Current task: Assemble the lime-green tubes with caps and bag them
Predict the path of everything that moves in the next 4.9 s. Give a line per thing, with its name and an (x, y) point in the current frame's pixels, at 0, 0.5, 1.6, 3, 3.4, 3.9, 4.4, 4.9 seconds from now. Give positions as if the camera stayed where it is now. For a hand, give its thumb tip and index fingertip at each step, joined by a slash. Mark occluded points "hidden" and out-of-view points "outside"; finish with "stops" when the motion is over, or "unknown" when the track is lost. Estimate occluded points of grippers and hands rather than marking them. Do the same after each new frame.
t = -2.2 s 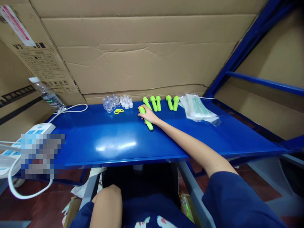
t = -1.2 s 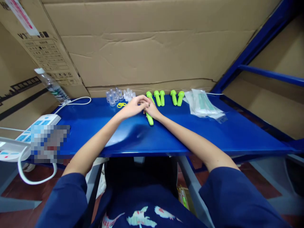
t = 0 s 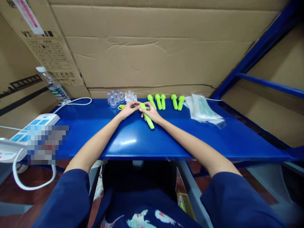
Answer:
lime-green tube: (148, 117) (147, 116) (150, 117) (143, 113) stops

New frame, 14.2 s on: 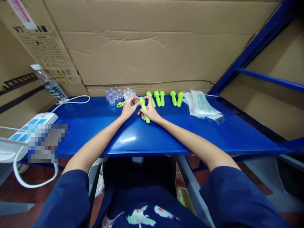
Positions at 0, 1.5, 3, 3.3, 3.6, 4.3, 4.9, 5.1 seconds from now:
right hand: (139, 111)/(141, 101) (139, 111)/(142, 101) (136, 110)/(140, 100) (136, 109)/(141, 100) (137, 111)/(140, 100) (138, 105)/(141, 100) (137, 109)/(139, 99) (138, 109)/(141, 98)

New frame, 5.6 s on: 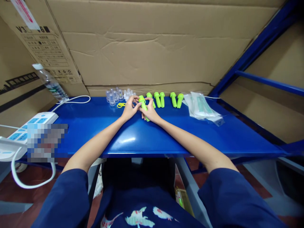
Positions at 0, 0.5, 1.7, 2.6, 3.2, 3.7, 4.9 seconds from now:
lime-green tube: (144, 108) (144, 106) (146, 100) (168, 98) (169, 99) stops
lime-green tube: (162, 99) (162, 99) (162, 99) (162, 99) (163, 99) (163, 101) (157, 94)
left hand: (141, 103)/(140, 98) (141, 101)/(138, 99) (133, 102)/(136, 101) (127, 106)/(126, 106) (126, 103)/(126, 105) (130, 102)/(130, 103) (133, 102)/(134, 103)
right hand: (137, 108)/(143, 101) (139, 105)/(143, 99) (143, 100)/(147, 90) (166, 100)/(165, 95) (163, 99)/(161, 98) (162, 103)/(165, 98) (155, 98)/(157, 95)

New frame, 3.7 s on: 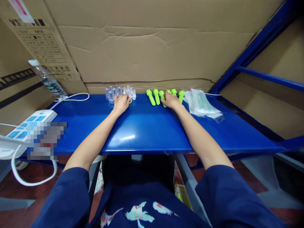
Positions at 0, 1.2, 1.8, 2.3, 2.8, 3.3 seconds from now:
lime-green tube: (163, 98) (157, 91) (146, 106) (146, 106) (148, 109) (148, 108)
small yellow ring: (130, 101) (134, 101) (135, 96) (135, 97) (140, 98) (141, 97)
left hand: (130, 99)/(130, 100) (133, 99)/(134, 101) (136, 96)/(135, 97) (137, 95)/(135, 97) (143, 99)/(139, 99) (143, 98)/(139, 98)
right hand: (162, 100)/(165, 95) (155, 95)/(157, 92) (143, 108)/(141, 98) (143, 108)/(141, 99) (143, 108)/(141, 94) (144, 107)/(139, 96)

